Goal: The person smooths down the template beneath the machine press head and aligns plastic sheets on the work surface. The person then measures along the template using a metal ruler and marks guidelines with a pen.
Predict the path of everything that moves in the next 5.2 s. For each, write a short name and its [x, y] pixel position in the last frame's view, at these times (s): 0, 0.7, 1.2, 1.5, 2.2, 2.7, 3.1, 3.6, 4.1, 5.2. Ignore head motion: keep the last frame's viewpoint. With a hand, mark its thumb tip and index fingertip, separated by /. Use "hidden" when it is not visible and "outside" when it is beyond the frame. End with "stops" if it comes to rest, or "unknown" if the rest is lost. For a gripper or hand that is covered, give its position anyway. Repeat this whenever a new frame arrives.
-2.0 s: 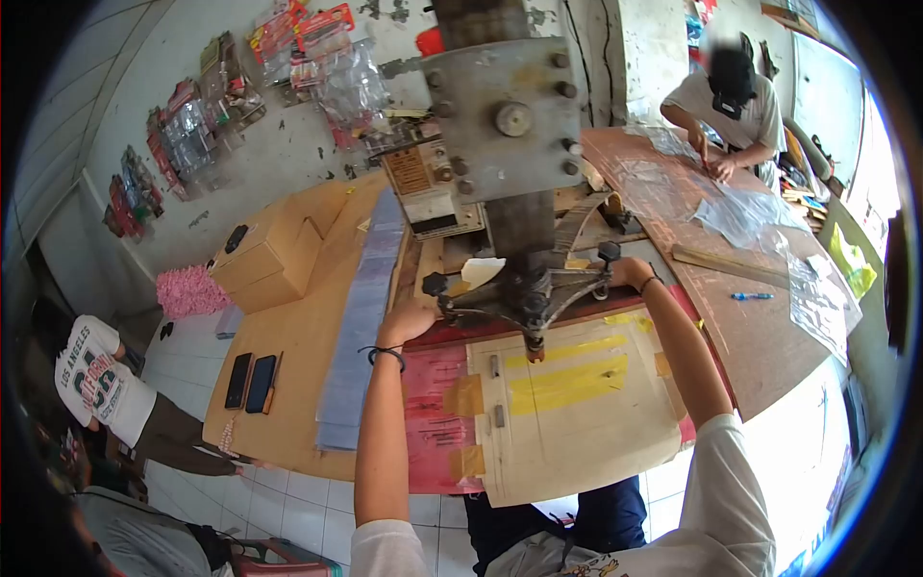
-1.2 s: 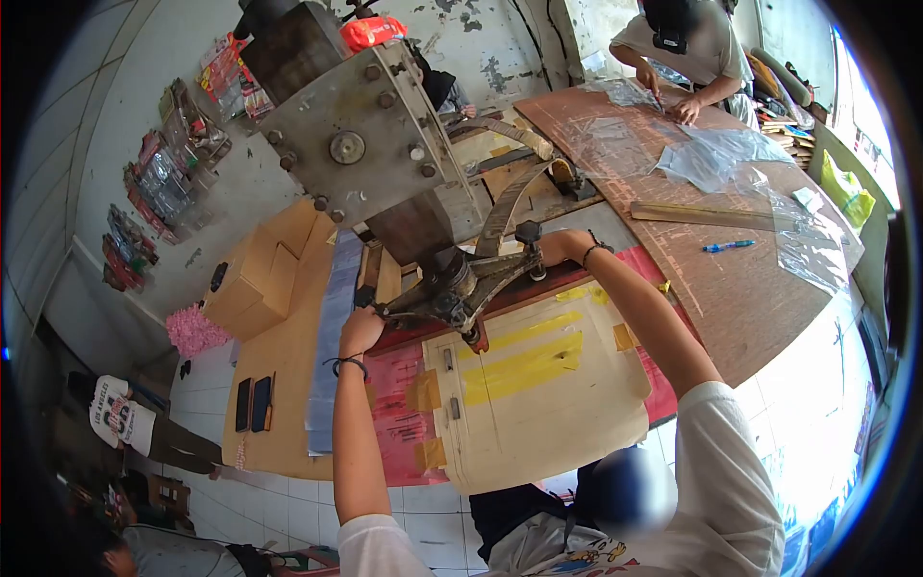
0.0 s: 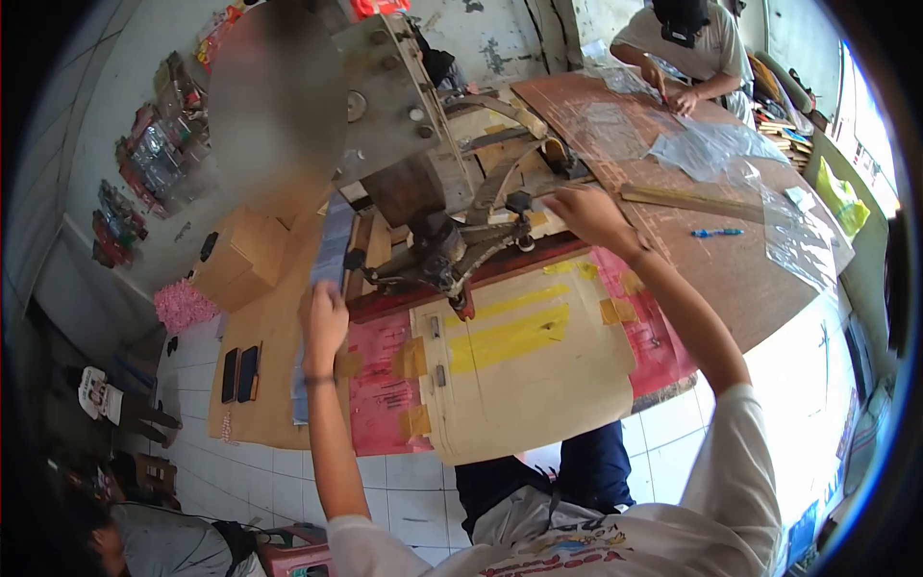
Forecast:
left hand: [344, 293]/[339, 290] [471, 558]/[499, 503] [471, 576]/[517, 509] [494, 535]/[535, 472] [490, 460]/[474, 429] [507, 433]/[486, 422] [508, 428]/[483, 416] [520, 442]/[504, 439] [568, 426]/[563, 423] [539, 440]/[537, 440]
right hand: [549, 207]/[559, 210] [628, 230]/[632, 236] [637, 229]/[641, 233] [633, 233]/[638, 237] [621, 246]/[630, 253] [625, 261]/[631, 268] [638, 260]/[638, 256] [646, 273]/[642, 266] [648, 260]/[644, 258] [646, 265]/[642, 262]

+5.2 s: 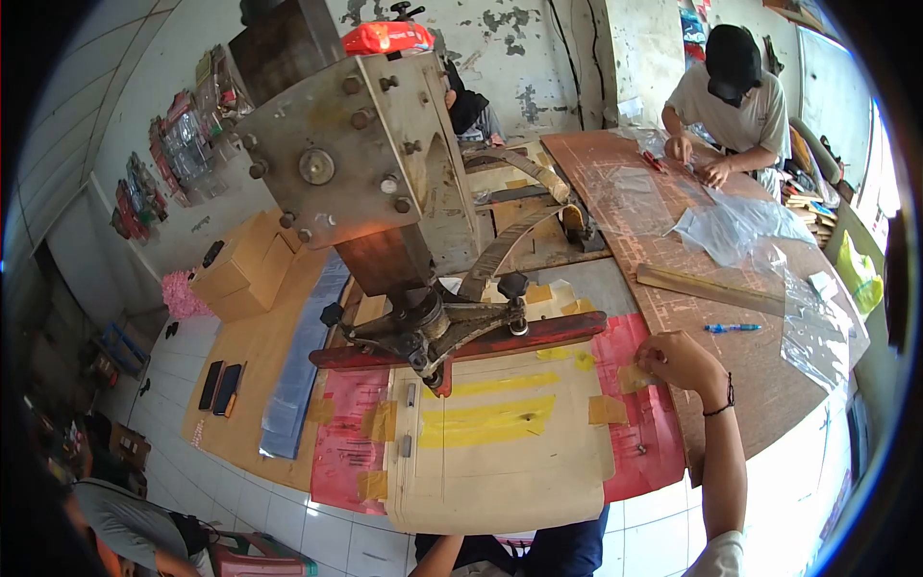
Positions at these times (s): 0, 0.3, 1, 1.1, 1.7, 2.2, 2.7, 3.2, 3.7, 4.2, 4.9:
left hand: [507, 513]/[506, 512] [528, 543]/[528, 544] [522, 547]/[525, 546] [524, 530]/[522, 526] [514, 525]/[511, 530] [509, 557]/[515, 552] outside [140, 478]/[136, 427] [102, 458]/[99, 411] [97, 482]/[90, 436] [92, 517]/[76, 471]
right hand: [648, 363]/[645, 359] [649, 363]/[644, 359] [650, 361]/[645, 356] [653, 362]/[646, 356] [651, 361]/[646, 357] [652, 353]/[650, 348] [664, 346]/[661, 340] [649, 437]/[651, 438] stops

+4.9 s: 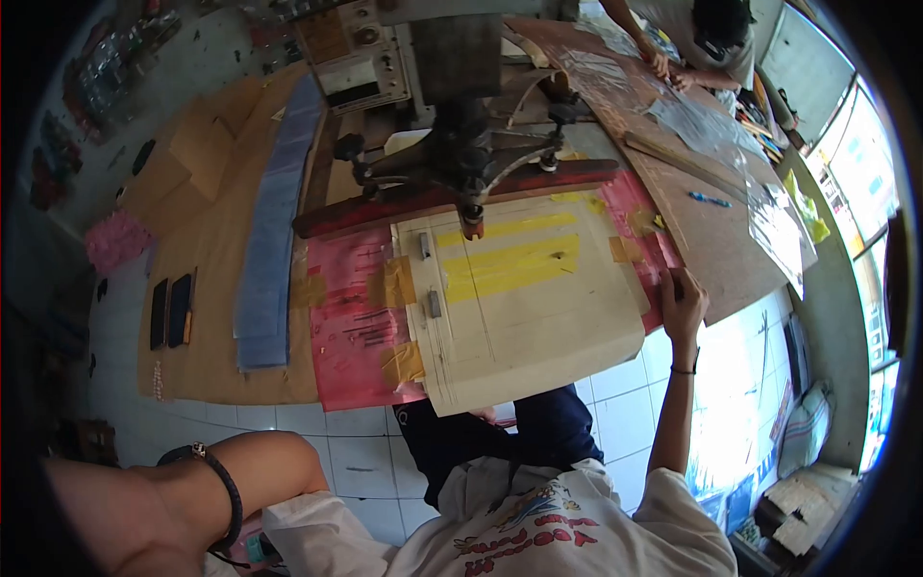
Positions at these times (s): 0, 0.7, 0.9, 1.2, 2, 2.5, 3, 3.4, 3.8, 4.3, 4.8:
right hand: [668, 272]/[668, 277] [665, 275]/[667, 276] [665, 275]/[667, 276] [667, 275]/[667, 275] [675, 277]/[671, 284] [766, 437]/[746, 421] [723, 443]/[700, 421] [630, 339]/[617, 357] [582, 312]/[583, 332] stops

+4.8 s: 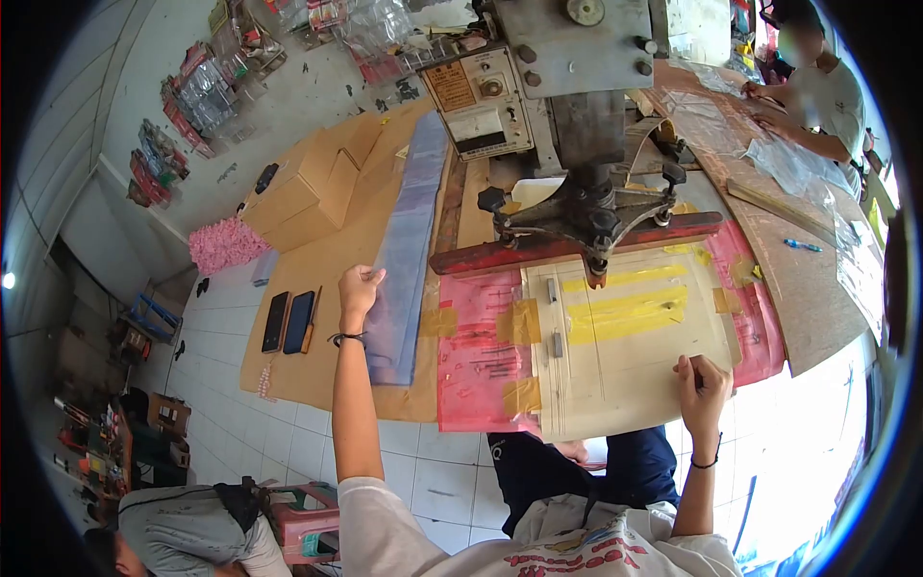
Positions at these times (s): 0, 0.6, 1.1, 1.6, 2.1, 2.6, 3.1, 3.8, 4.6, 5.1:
left hand: [383, 270]/[371, 268] [429, 271]/[422, 247] [571, 315]/[568, 295] [579, 290]/[568, 260] [584, 289]/[574, 258] [583, 291]/[569, 263] [581, 289]/[562, 265] [573, 287]/[552, 264] [579, 299]/[580, 274] [580, 297]/[581, 280]
right hand: [686, 356]/[685, 373] [705, 321]/[701, 324] [617, 318]/[614, 292] [585, 297]/[589, 271] [586, 288]/[590, 269] [587, 289]/[590, 269] [588, 292]/[591, 270] [587, 291]/[592, 274] [590, 294]/[587, 268] [591, 295]/[592, 264]

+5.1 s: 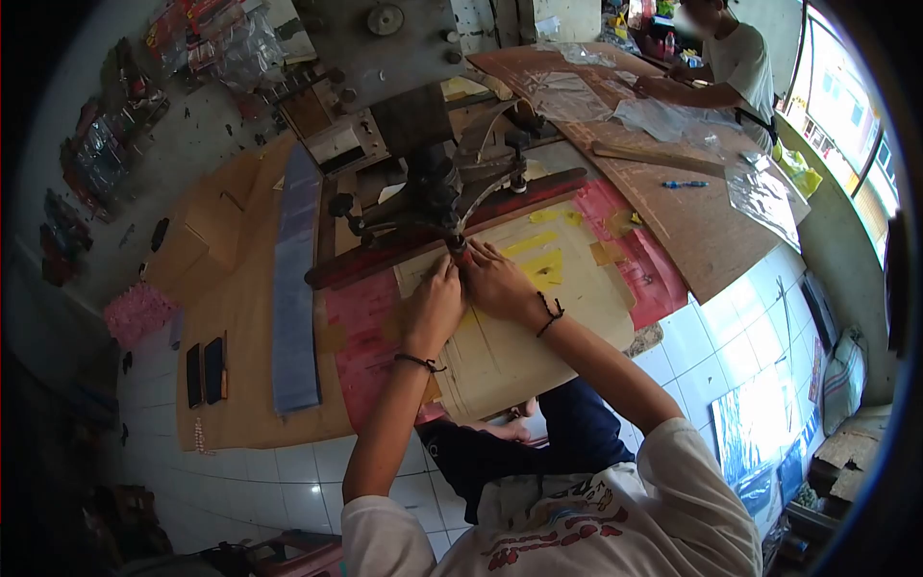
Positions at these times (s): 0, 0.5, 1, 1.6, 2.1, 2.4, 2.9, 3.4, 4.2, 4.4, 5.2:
clear plastic sheet: [761, 198] [761, 198] [742, 210] [741, 228] [815, 296] [822, 361] [756, 467] [768, 458] [781, 422] [781, 422] hidden
left hand: [454, 283]/[453, 267] [472, 286]/[470, 278] [523, 387]/[527, 351] [531, 387]/[531, 346] [532, 386]/[530, 348] [530, 386]/[529, 357] [319, 359]/[309, 353] [312, 358]/[276, 354] [314, 356]/[277, 354] [300, 351]/[272, 349] [361, 129]/[371, 135]
right hand: [465, 278]/[461, 250] [738, 201]/[740, 192] [707, 272]/[728, 236] [765, 279]/[763, 267] [848, 317]/[863, 307] [819, 368]/[827, 366] [741, 452]/[740, 452] [744, 470]/[742, 470] [763, 406]/[766, 403] [743, 342]/[740, 333] [529, 331]/[528, 331]

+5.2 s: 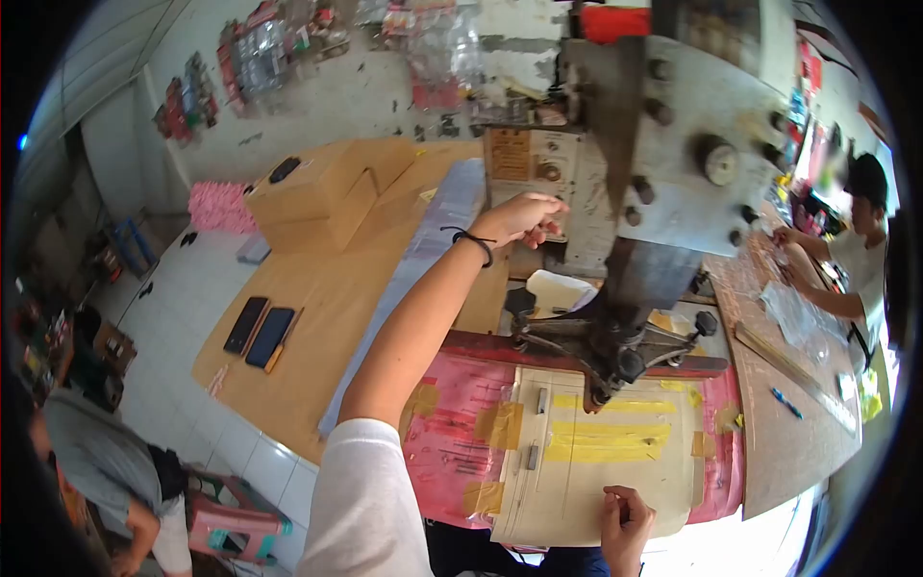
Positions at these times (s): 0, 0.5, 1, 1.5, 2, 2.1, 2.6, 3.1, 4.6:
left hand: [560, 208]/[564, 217] [378, 411]/[347, 377] [383, 434]/[337, 398] [379, 429]/[334, 399] [383, 431]/[337, 402] [380, 428]/[334, 398] [379, 425]/[333, 397] [375, 424]/[331, 397] [378, 424]/[335, 390]
right hand: [612, 497]/[609, 494] [607, 500]/[602, 497] [608, 505]/[602, 504] [711, 478]/[705, 471] [713, 469]/[709, 464] [712, 468]/[711, 462] [710, 457]/[710, 448] [705, 445]/[705, 438] [713, 508]/[721, 492]

